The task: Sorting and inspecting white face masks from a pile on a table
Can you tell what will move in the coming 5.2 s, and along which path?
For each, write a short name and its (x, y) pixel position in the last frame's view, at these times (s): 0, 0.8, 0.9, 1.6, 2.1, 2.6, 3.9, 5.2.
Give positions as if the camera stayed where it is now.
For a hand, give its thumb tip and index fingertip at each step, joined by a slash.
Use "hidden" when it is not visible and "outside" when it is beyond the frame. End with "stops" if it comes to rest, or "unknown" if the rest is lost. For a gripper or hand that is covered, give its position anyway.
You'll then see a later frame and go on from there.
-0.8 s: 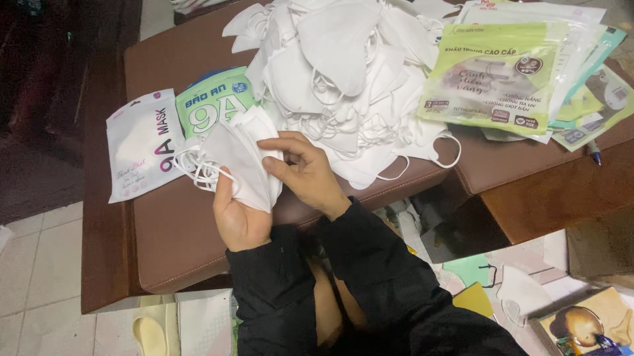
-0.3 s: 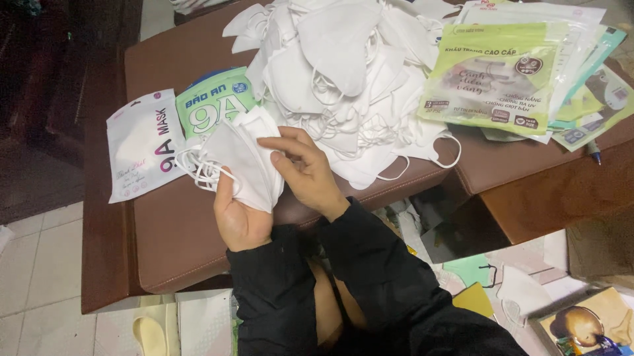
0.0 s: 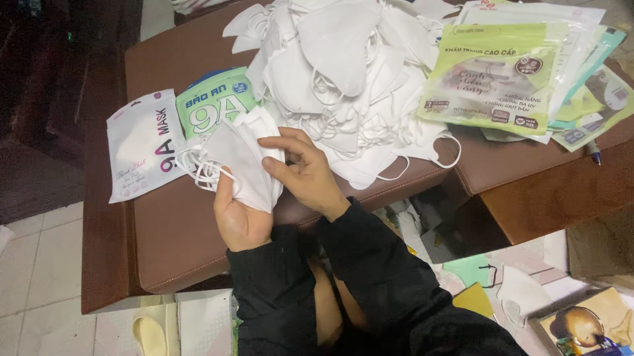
stack of white face masks: (238, 160) (237, 159) (237, 159) (247, 140) (264, 130) (294, 144) (286, 208) (279, 137)
yellow-green mask pouch with clear window: (489, 77) (489, 77) (489, 77) (489, 77) (489, 77) (489, 77) (274, 133) (220, 197)
left hand: (226, 163)/(234, 145) (225, 163)/(232, 146) (223, 163)/(230, 144) (222, 170)/(183, 176) (286, 150)/(275, 142) (448, 132)/(459, 122) (223, 158)/(213, 152) (266, 211)/(258, 191)
right hand: (266, 161)/(263, 140) (262, 169)/(263, 140) (263, 168)/(264, 139) (282, 143)/(290, 123) (310, 136)/(310, 114) (343, 145)/(342, 120) (306, 204)/(285, 167) (318, 135)/(311, 116)

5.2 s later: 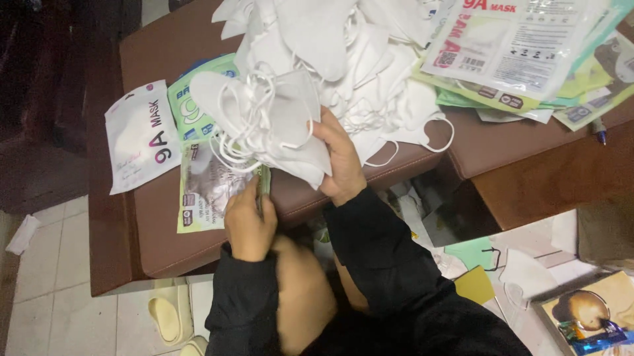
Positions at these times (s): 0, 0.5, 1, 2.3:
stack of white face masks: (269, 124) (273, 226) (275, 243) (247, 184)
yellow-green mask pouch with clear window: (220, 184) (205, 185) (214, 185) (174, 203)
left hand: (264, 197)/(256, 177) (240, 197)/(235, 189) (235, 208)/(239, 201) (219, 195)/(211, 180)
right hand: (308, 121)/(303, 101) (279, 196)/(246, 168) (273, 217)/(239, 202) (262, 172)/(254, 152)

